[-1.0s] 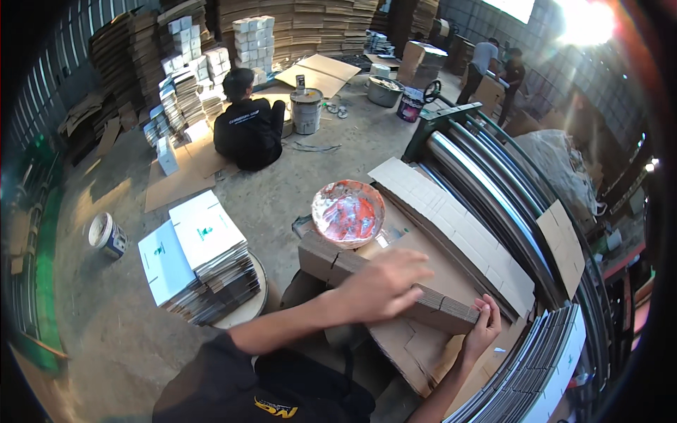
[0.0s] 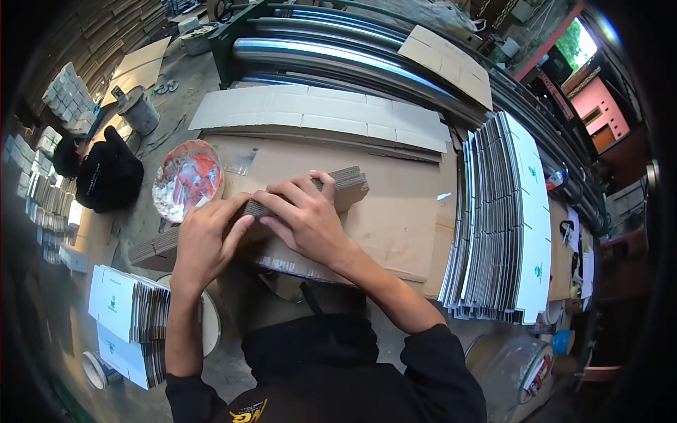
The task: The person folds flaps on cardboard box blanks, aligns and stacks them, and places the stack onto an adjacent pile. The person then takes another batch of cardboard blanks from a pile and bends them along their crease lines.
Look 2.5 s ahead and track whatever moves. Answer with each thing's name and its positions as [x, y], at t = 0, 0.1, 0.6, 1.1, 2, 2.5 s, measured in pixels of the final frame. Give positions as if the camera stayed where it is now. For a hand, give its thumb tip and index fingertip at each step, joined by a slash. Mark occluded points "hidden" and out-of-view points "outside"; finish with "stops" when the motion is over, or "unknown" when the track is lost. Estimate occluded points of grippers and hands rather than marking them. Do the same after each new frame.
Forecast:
stack of brown cardboard blanks: [257, 217] [254, 214] [239, 223] [232, 226] [240, 218] [244, 216]
left hand: [250, 220]/[246, 196] [246, 212]/[245, 193] [256, 204]/[257, 190] [258, 198]/[258, 187] [255, 193]/[256, 183] [256, 193]/[257, 181]
right hand: [267, 219]/[259, 198] [267, 220]/[260, 201] [279, 234]/[276, 215] [272, 223]/[275, 210] [288, 207]/[280, 190] [290, 207]/[287, 191]

